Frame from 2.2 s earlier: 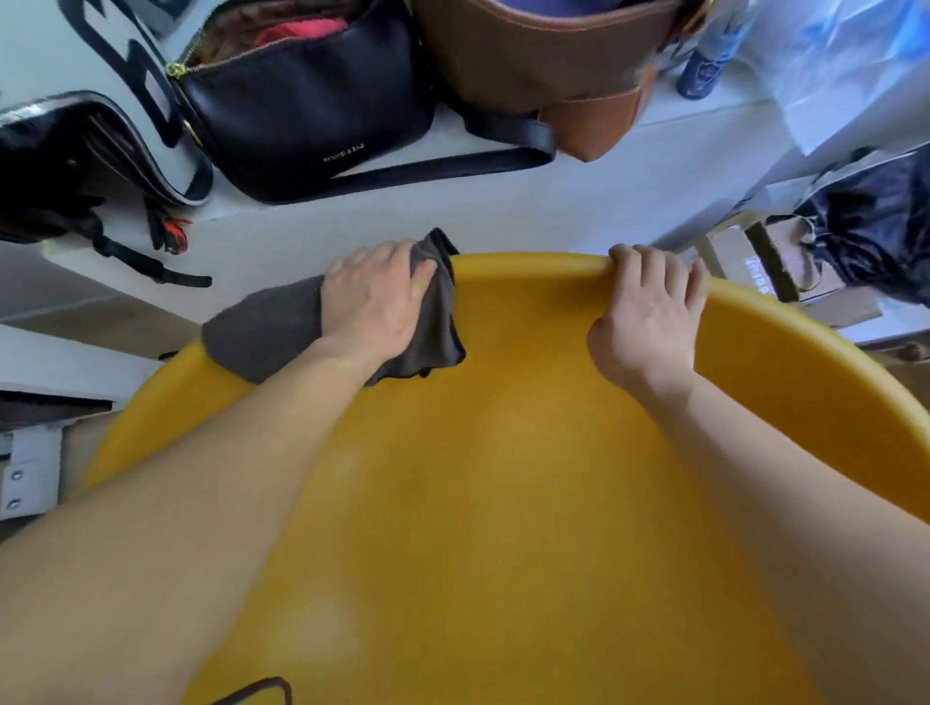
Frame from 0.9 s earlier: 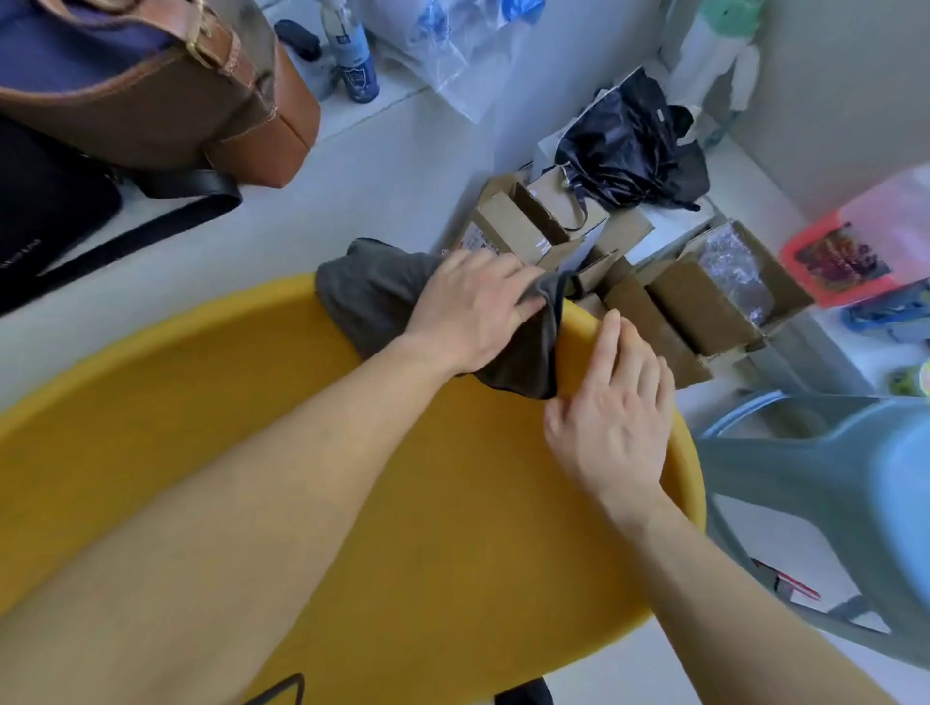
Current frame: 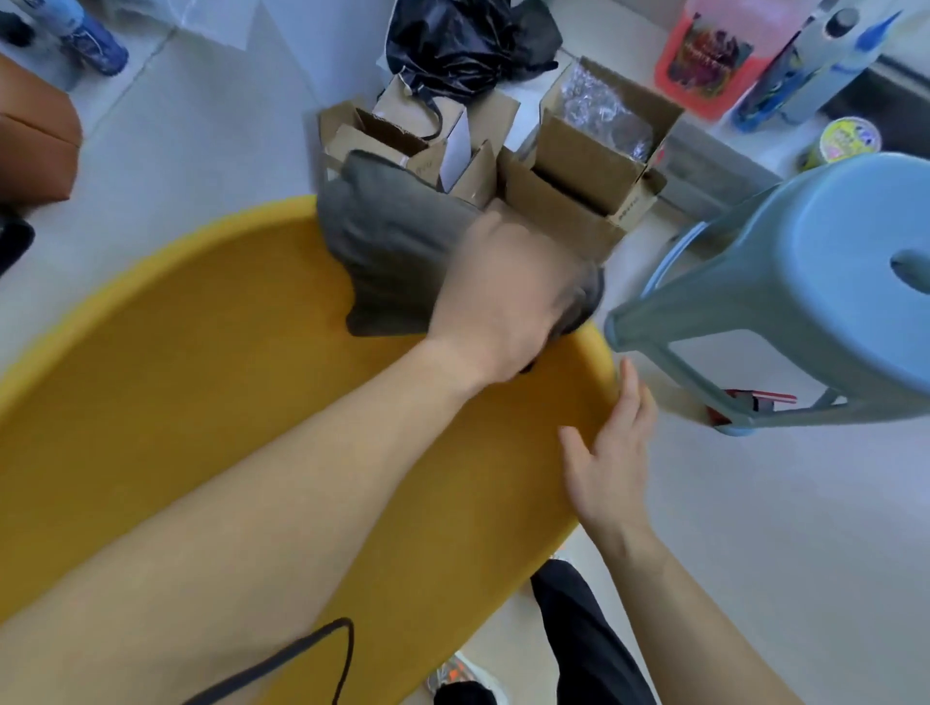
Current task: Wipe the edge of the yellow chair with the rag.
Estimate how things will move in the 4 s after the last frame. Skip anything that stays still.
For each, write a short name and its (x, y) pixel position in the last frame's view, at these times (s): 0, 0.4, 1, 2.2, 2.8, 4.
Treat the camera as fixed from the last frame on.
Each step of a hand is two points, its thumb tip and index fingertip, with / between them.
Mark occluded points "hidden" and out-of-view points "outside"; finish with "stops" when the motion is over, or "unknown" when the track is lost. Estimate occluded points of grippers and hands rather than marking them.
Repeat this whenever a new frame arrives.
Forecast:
gray and green rag: (433, 254) (502, 300) (533, 342) (532, 495) (482, 561) outside
left hand: (563, 289)/(554, 277) (454, 276)/(462, 237) (515, 283)/(538, 251) (491, 551)/(493, 519) (434, 637)/(428, 637) outside
right hand: (569, 424)/(629, 360) (503, 261)/(524, 198) (532, 308)/(564, 269) (560, 496)/(591, 491) (509, 561)/(529, 561) outside

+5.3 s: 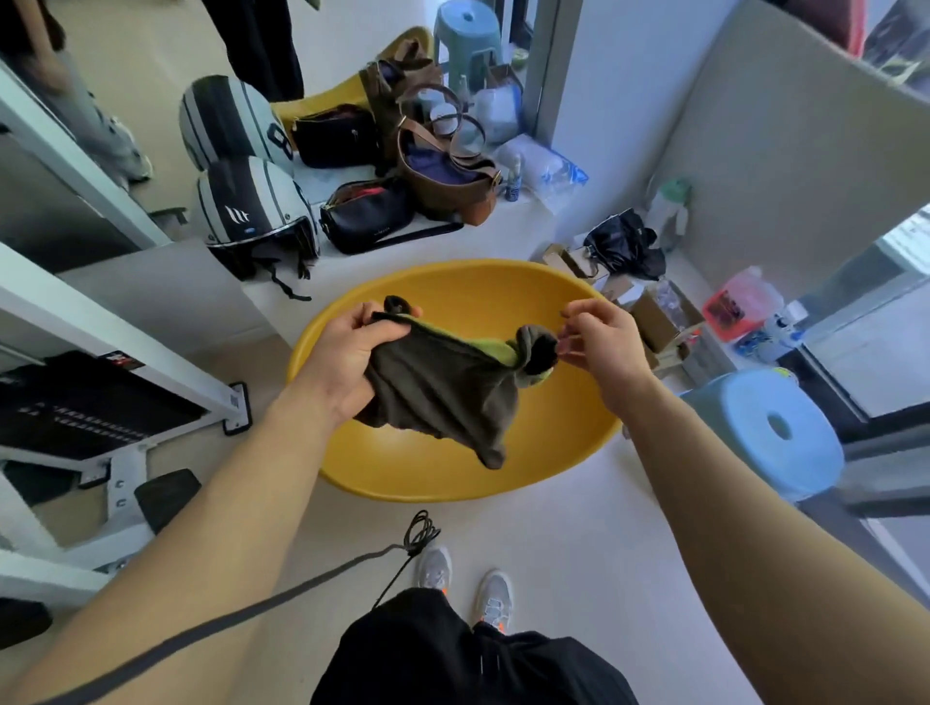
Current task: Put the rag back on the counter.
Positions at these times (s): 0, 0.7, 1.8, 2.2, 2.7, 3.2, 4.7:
gray and green rag: (448, 381) (435, 345) (558, 418) (592, 387) (589, 412) (618, 386) (637, 431)
left hand: (409, 330)/(372, 331) (465, 285)/(464, 271) (492, 323)/(509, 320) (607, 350)/(578, 340) (628, 346)/(618, 347) (622, 321)/(642, 319) (590, 376)/(592, 377)
right hand: (569, 328)/(555, 311) (438, 339)/(445, 339) (617, 406)/(601, 368) (602, 361)/(584, 354) (611, 357)/(595, 354) (647, 397)/(626, 376) (704, 428)/(697, 435)

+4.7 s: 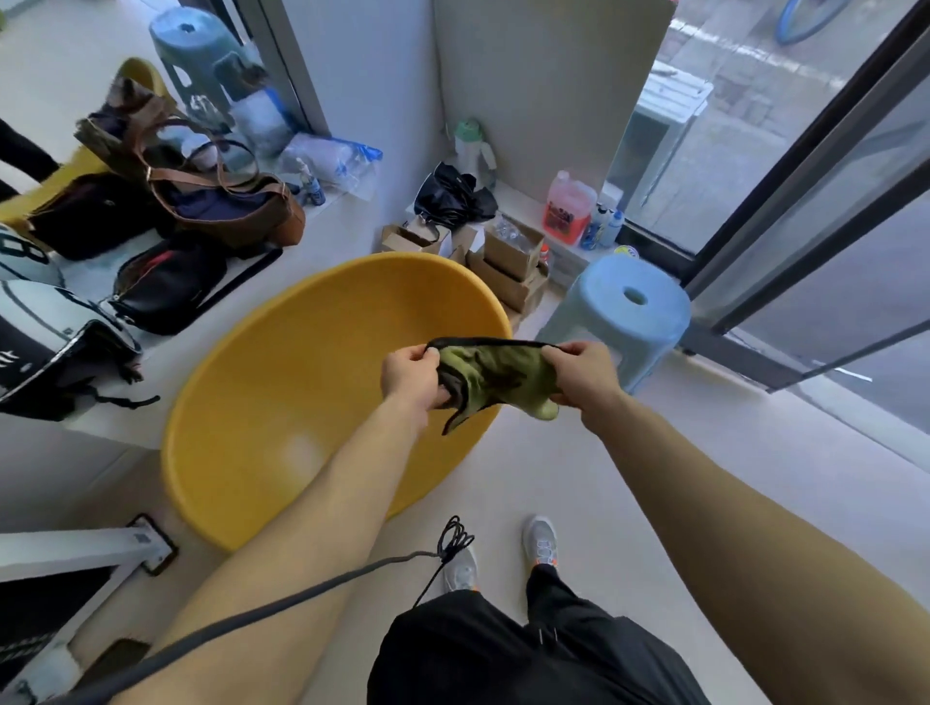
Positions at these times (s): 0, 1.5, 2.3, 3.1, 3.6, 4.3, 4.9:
gray and green rag: (494, 378) outside outside outside hidden hidden hidden
left hand: (434, 351)/(438, 350) outside outside unknown
right hand: (542, 348)/(540, 357) outside outside unknown

